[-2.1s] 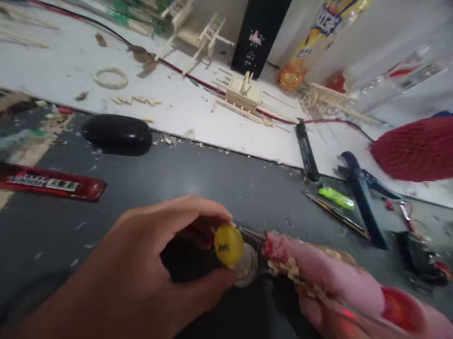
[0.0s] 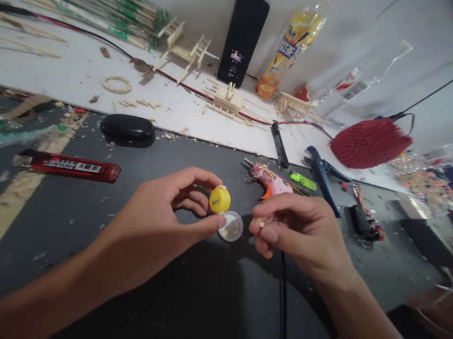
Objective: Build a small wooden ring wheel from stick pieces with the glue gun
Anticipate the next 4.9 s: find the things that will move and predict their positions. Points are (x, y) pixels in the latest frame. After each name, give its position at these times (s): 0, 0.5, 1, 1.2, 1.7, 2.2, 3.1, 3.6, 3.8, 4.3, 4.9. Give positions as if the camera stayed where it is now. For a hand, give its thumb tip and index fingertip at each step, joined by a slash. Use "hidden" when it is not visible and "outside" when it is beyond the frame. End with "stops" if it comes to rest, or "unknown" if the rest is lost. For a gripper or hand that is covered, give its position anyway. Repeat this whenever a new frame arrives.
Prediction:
yellow bottle cap with wooden bits on its rim: (220, 200) (226, 211) (225, 211) (225, 211) (224, 211) (224, 212) (224, 213) (225, 215) (224, 216) (223, 217) (225, 210)
tiny wooden stick piece: (262, 224) (258, 223) (249, 206) (244, 206) (239, 206) (237, 206) (237, 207) (237, 208) (236, 209) (235, 208) (236, 201)
left hand: (230, 218)/(217, 192) (238, 225)/(226, 195) (228, 215)/(225, 197) (226, 213)/(224, 197) (227, 211)/(227, 195) (222, 209)/(224, 197) (221, 207)/(226, 197) (223, 211)/(228, 202) (219, 212)/(227, 207) (221, 210)/(226, 203) (228, 212)/(227, 192)
right hand: (249, 234)/(259, 215) (238, 231)/(262, 218) (233, 215)/(246, 204) (230, 212)/(243, 203) (227, 216)/(240, 203) (228, 208)/(237, 201) (223, 211)/(240, 214) (222, 212)/(238, 213) (220, 216)/(239, 214) (222, 215)/(239, 216) (232, 209)/(252, 215)

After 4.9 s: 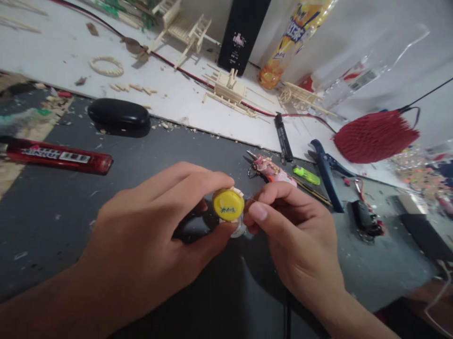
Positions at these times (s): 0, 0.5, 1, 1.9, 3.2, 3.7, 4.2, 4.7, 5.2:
yellow bottle cap with wooden bits on its rim: (229, 204) (194, 151) (223, 190) (222, 197) (224, 207) (224, 207) (223, 205) (214, 184) (218, 187)
pink hot glue gun: (273, 173) (273, 173) (282, 185) (316, 202) hidden (302, 220) (303, 213) (280, 181) (280, 181)
left hand: (233, 207)/(231, 185) (206, 170)/(197, 134) (226, 208)/(229, 164) (225, 211)/(222, 181) (225, 213)/(229, 197) (228, 214)/(230, 197) (230, 214)/(228, 198) (229, 197)/(213, 176) (234, 203)/(214, 177)
right hand: (237, 203)/(259, 210) (290, 179)/(288, 195) (274, 208)/(286, 227) (288, 216)/(283, 221) unknown

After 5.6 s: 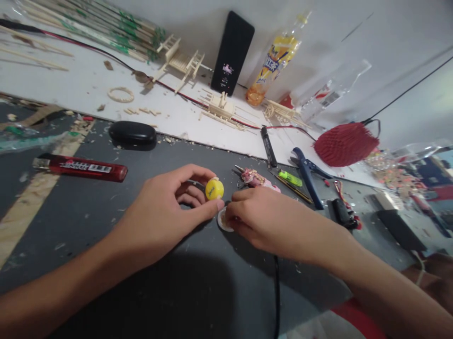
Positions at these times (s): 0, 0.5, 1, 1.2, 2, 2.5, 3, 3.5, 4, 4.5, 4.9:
yellow bottle cap with wooden bits on its rim: (214, 189) (214, 190) (215, 190) (214, 190) (214, 191) (219, 193) (221, 199) (225, 206) (226, 211) stops
tiny wooden stick piece: hidden hidden hidden hidden hidden (250, 211) (254, 206) (253, 206) (248, 208) (247, 209) (237, 201)
left hand: (225, 202)/(212, 184) (227, 202)/(212, 186) (226, 201)/(213, 185) (226, 202)/(214, 184) (226, 202)/(214, 184) (229, 208)/(220, 183) (228, 212)/(222, 187) (219, 212)/(227, 192) (219, 211)/(227, 200) (220, 209)/(226, 198) (220, 209)/(223, 200)
right hand: (234, 219)/(237, 229) (235, 220)/(236, 228) (235, 219)/(235, 229) (231, 223)/(235, 233) (230, 211)/(237, 222) (233, 222)/(251, 213) (248, 208)/(256, 206) (245, 210)/(254, 206) (237, 217)/(252, 208) (232, 226)/(251, 208) (219, 212)/(241, 202)

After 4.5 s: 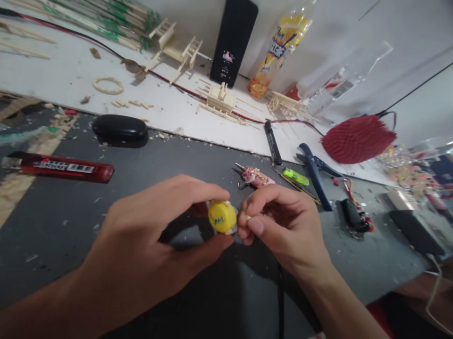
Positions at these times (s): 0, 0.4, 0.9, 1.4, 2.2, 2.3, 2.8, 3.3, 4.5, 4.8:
tiny wooden stick piece: (248, 218) (235, 208) (230, 209) (229, 210) (232, 209) (232, 210) (230, 210) (234, 205) stops
left hand: (216, 215)/(223, 203) (215, 216)/(218, 206) (210, 223)/(227, 211) (214, 218)/(224, 209) (211, 216)/(223, 204) (207, 214)/(221, 204) (208, 214)/(223, 206) (212, 210)/(217, 189) (209, 212)/(220, 197) (211, 211)/(222, 197)
right hand: (229, 237)/(252, 217) (213, 221)/(240, 209) (211, 221)/(233, 212) (212, 219)/(232, 211) (222, 211)/(237, 214) (221, 213)/(234, 217) (219, 209)/(230, 216) (228, 212)/(236, 207) (229, 209)/(239, 211) (229, 213)/(236, 207)

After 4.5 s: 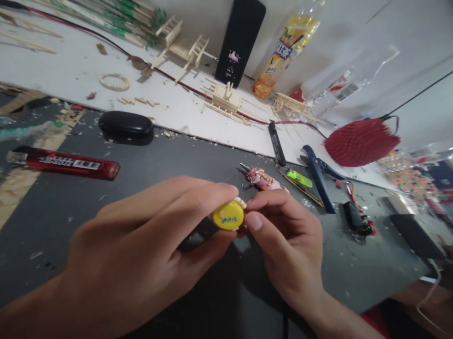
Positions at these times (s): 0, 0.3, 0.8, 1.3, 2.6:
yellow bottle cap with wooden bits on its rim: (229, 215) (228, 215) (229, 219) (234, 230) (231, 220)
left hand: (218, 212)/(230, 197) (220, 211)/(232, 197) (217, 217)/(240, 199) (207, 220)/(243, 217) (227, 224)/(237, 199)
right hand: (237, 209)/(248, 212) (237, 213)/(246, 208) (219, 227)/(230, 214) (228, 221)/(239, 218) (219, 247)/(238, 232)

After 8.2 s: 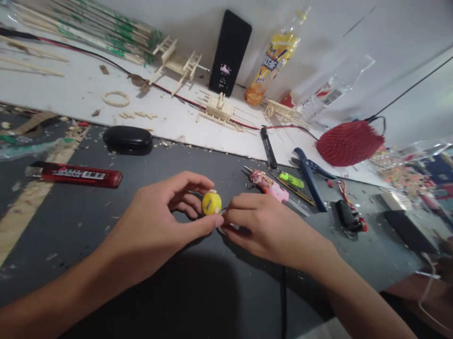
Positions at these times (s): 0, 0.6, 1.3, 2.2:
yellow bottle cap with wooden bits on its rim: (212, 203) (210, 203) (210, 203) (217, 219)
left hand: (222, 217)/(209, 191) (220, 216)/(208, 192) (221, 212)/(208, 190) (224, 223)/(221, 205)
right hand: (226, 225)/(228, 234) (220, 227)/(221, 231) (228, 224)/(229, 233) (228, 225)/(244, 218)

